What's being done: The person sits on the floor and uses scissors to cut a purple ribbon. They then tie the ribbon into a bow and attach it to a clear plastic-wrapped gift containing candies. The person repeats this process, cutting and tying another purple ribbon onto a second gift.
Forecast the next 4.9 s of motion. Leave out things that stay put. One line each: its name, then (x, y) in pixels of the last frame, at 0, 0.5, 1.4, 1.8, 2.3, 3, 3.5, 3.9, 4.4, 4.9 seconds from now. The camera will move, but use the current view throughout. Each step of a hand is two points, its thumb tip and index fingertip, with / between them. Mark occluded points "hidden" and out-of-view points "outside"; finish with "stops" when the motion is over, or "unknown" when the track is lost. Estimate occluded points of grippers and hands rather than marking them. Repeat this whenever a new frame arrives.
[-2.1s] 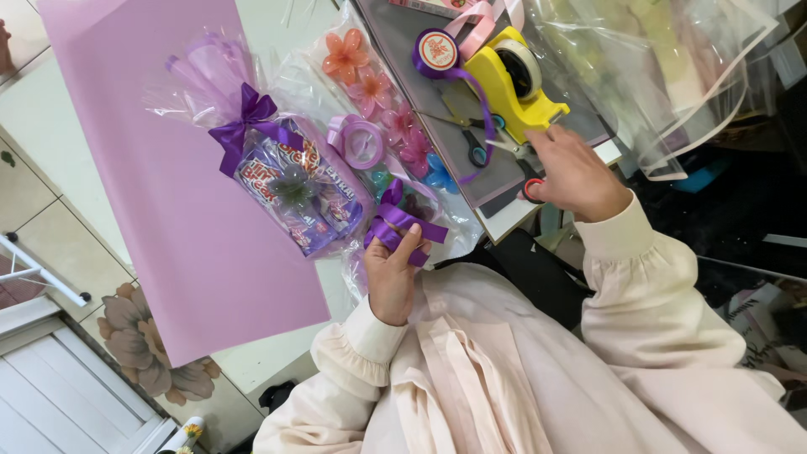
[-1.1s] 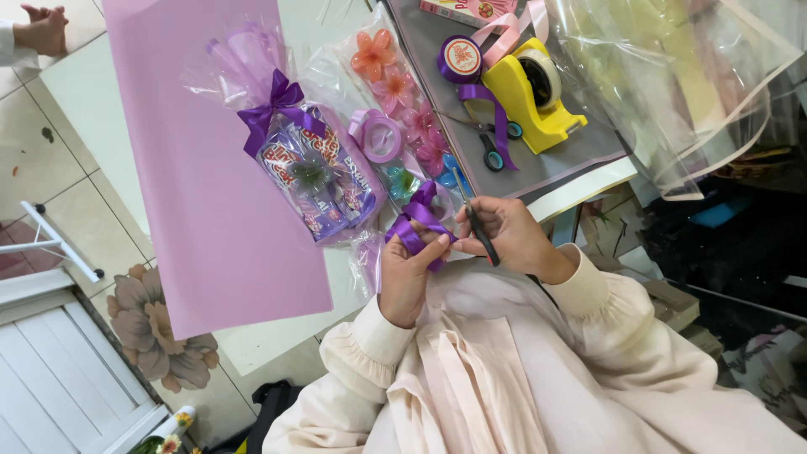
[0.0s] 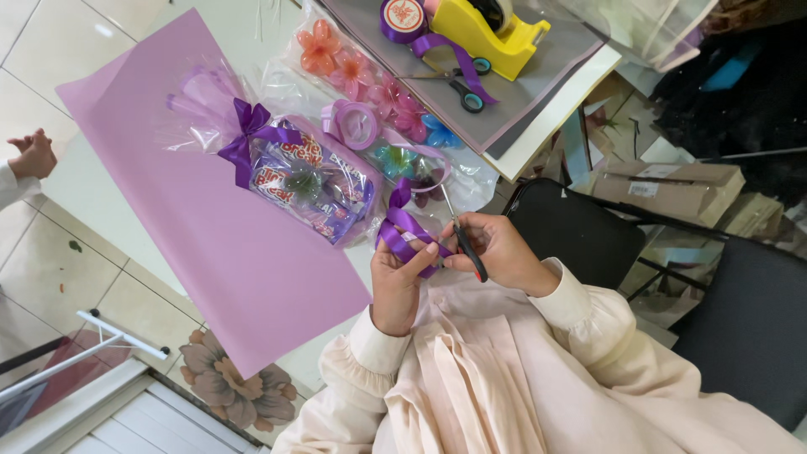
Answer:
purple ribbon bow: (403, 230) (466, 226) (535, 255) (525, 262) (529, 259) (526, 251) (517, 244) (517, 244) (516, 243) (521, 235)
black scissors with red-lined handles: (462, 240) (525, 222) (607, 251) (592, 265) (589, 261) (581, 252) (565, 240) (566, 231) (569, 239) (560, 227)
left hand: (437, 246)/(416, 233) (503, 237)/(484, 225) (580, 261)/(576, 260) (555, 253)/(547, 252) (557, 253)/(547, 250) (555, 245)/(543, 240) (537, 238)/(529, 233) (546, 243)/(536, 225) stops
right hand: (444, 265)/(442, 236) (511, 244)/(508, 224) (590, 268)/(588, 253) (581, 275)/(581, 260) (579, 266)/(581, 261) (577, 258)/(577, 255) (555, 260)/(553, 245) (556, 248)/(554, 237) (552, 243)/(557, 237) (550, 247)/(548, 234)

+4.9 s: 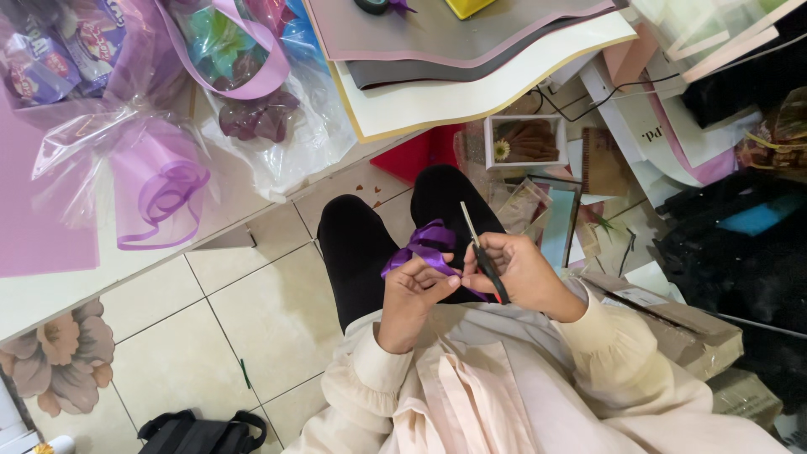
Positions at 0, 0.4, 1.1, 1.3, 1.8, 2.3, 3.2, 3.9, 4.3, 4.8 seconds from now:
purple ribbon bow: (426, 250) (393, 239) (401, 245) (397, 250) (395, 250) (392, 249) (422, 273) (430, 236) (425, 249) (432, 263)
black scissors with red-lined handles: (482, 256) (475, 282) (465, 279) (467, 280) (468, 282) (484, 254) (436, 39) stops
left hand: (459, 280)/(451, 255) (418, 253)/(410, 236) (435, 261)/(426, 242) (435, 260)/(424, 242) (435, 260)/(424, 242) (433, 262)/(424, 244) (367, 333)/(397, 334) (436, 260)/(429, 239) (411, 249)/(417, 248) (419, 265)/(422, 264)
right hand: (457, 284)/(462, 263) (464, 307)/(459, 276) (454, 296)/(457, 274) (456, 288)/(461, 274) (458, 294)/(465, 281) (470, 285)/(486, 238) (450, 42)/(433, 17) (433, 248)/(442, 241) (450, 261)/(454, 246) (458, 240)/(449, 213)

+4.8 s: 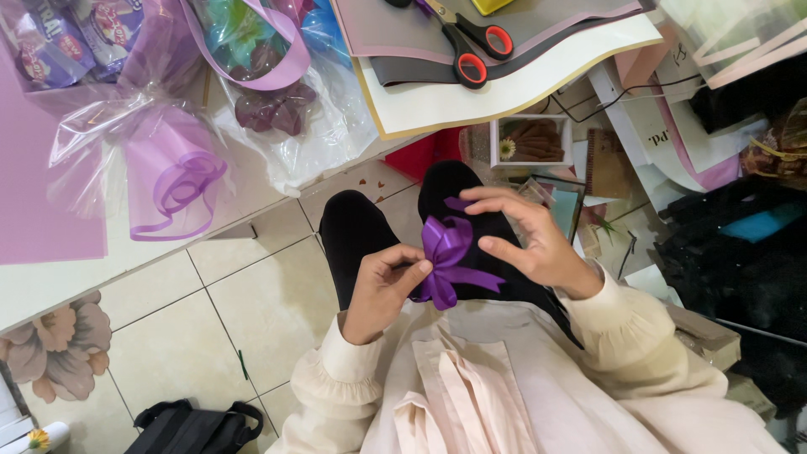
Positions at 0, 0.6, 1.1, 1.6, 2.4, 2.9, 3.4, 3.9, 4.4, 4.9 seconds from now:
purple ribbon bow: (445, 261) (439, 308) (437, 238) (448, 230) (461, 227) (460, 233) (445, 240) (440, 254) (438, 272) (412, 261)
left hand: (432, 263)/(435, 262) (432, 295)/(437, 297) (440, 248)/(427, 225) (402, 244)/(399, 228) (448, 262)/(427, 255) (463, 260)/(460, 242) (453, 247)/(451, 252) (449, 253)/(445, 265) (461, 274)/(454, 289) (423, 264)/(419, 260)
right hand: (475, 239)/(466, 211) (447, 285)/(417, 264) (448, 241)/(449, 215) (458, 226)/(454, 212) (471, 228)/(468, 215) (467, 231)/(465, 220) (455, 241)/(453, 231) (448, 251)/(441, 240) (439, 274)/(431, 243) (415, 251)/(409, 217)

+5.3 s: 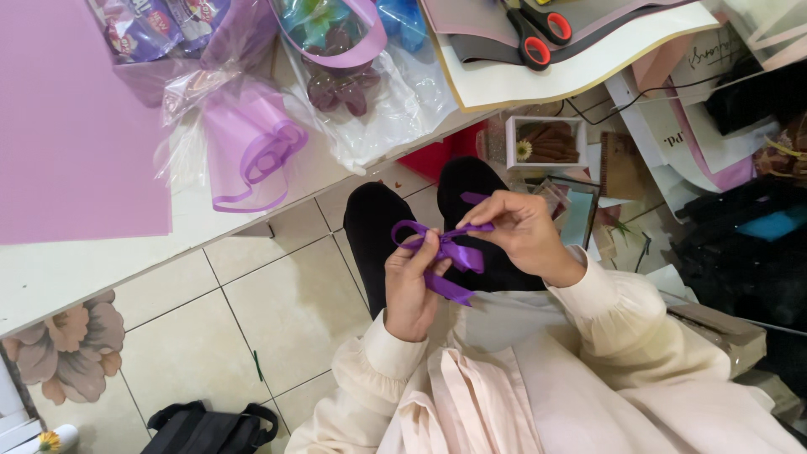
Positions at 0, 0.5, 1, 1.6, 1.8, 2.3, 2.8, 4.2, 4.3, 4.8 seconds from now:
purple ribbon bow: (444, 248) (414, 244) (336, 161) outside outside outside outside outside outside outside
left hand: (435, 231)/(436, 237) (410, 233)/(411, 239) (358, 192)/(330, 178) outside outside outside outside outside outside outside
right hand: (464, 233)/(470, 223) (422, 254)/(423, 236) (362, 147)/(354, 135) outside outside outside outside outside stops

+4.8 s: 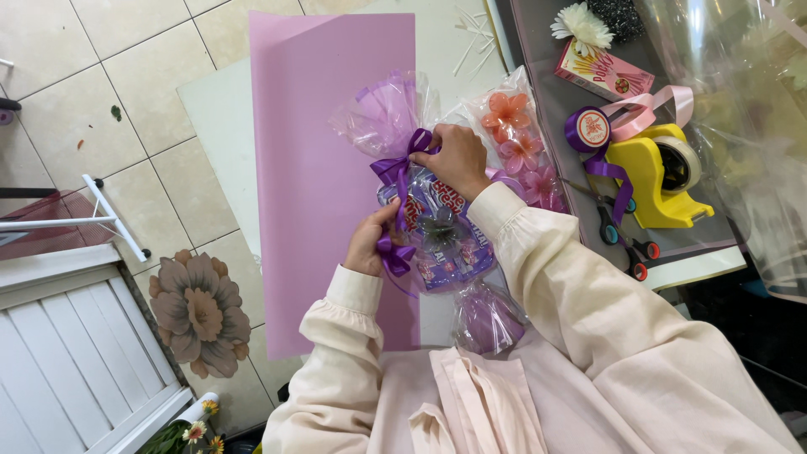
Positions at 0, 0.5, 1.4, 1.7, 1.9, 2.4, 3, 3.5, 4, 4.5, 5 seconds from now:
purple ribbon bow: (393, 256) (372, 242) (377, 235) (382, 234) (382, 233) (365, 236) (419, 333) (551, 378) (597, 363) (593, 330) (636, 353)
left hand: (404, 197)/(397, 208) (391, 196)/(376, 205) (377, 170)/(373, 176) (393, 172)/(384, 168) (390, 173)/(379, 169) (355, 174)/(353, 183) (394, 270)/(414, 267) (585, 385)/(551, 321) (599, 372)/(577, 331) (597, 332)/(585, 313) (617, 361)/(613, 344)
right hand: (412, 157)/(432, 149) (430, 159)/(443, 141) (444, 154)/(450, 142) (438, 155)/(438, 140) (435, 154)/(435, 140) (443, 155)/(450, 139) (452, 346)/(450, 301) (561, 364)/(561, 362) (611, 346)/(613, 338) (599, 343)/(605, 293) (621, 376)/(612, 339)

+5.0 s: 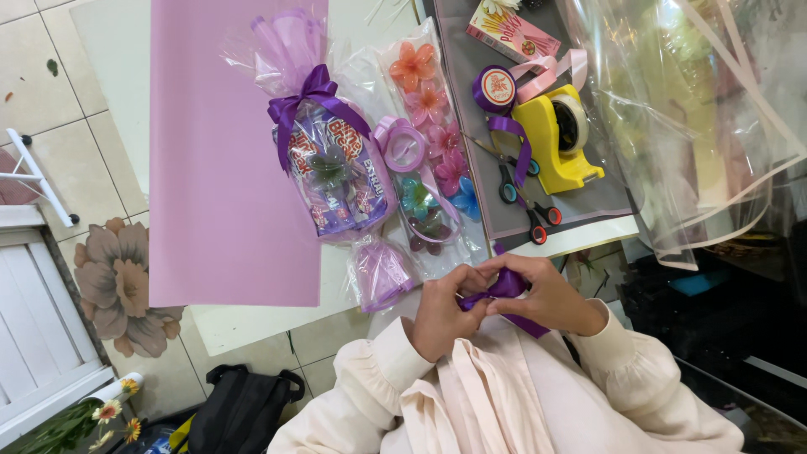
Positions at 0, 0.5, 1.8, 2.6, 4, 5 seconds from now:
purple ribbon bow: (502, 290) (440, 273) (364, 276) (355, 278) (359, 236) (363, 238)
left hand: (489, 302)/(485, 284) (435, 266)/(421, 242) (358, 282)/(367, 270) (361, 289)/(357, 277) (357, 256)/(339, 257) (330, 246)/(322, 252)
right hand: (482, 310)/(476, 273) (448, 294)/(446, 264) (365, 284)/(354, 290) (364, 272)/(360, 268) (374, 238)/(383, 222) (403, 234)/(407, 220)

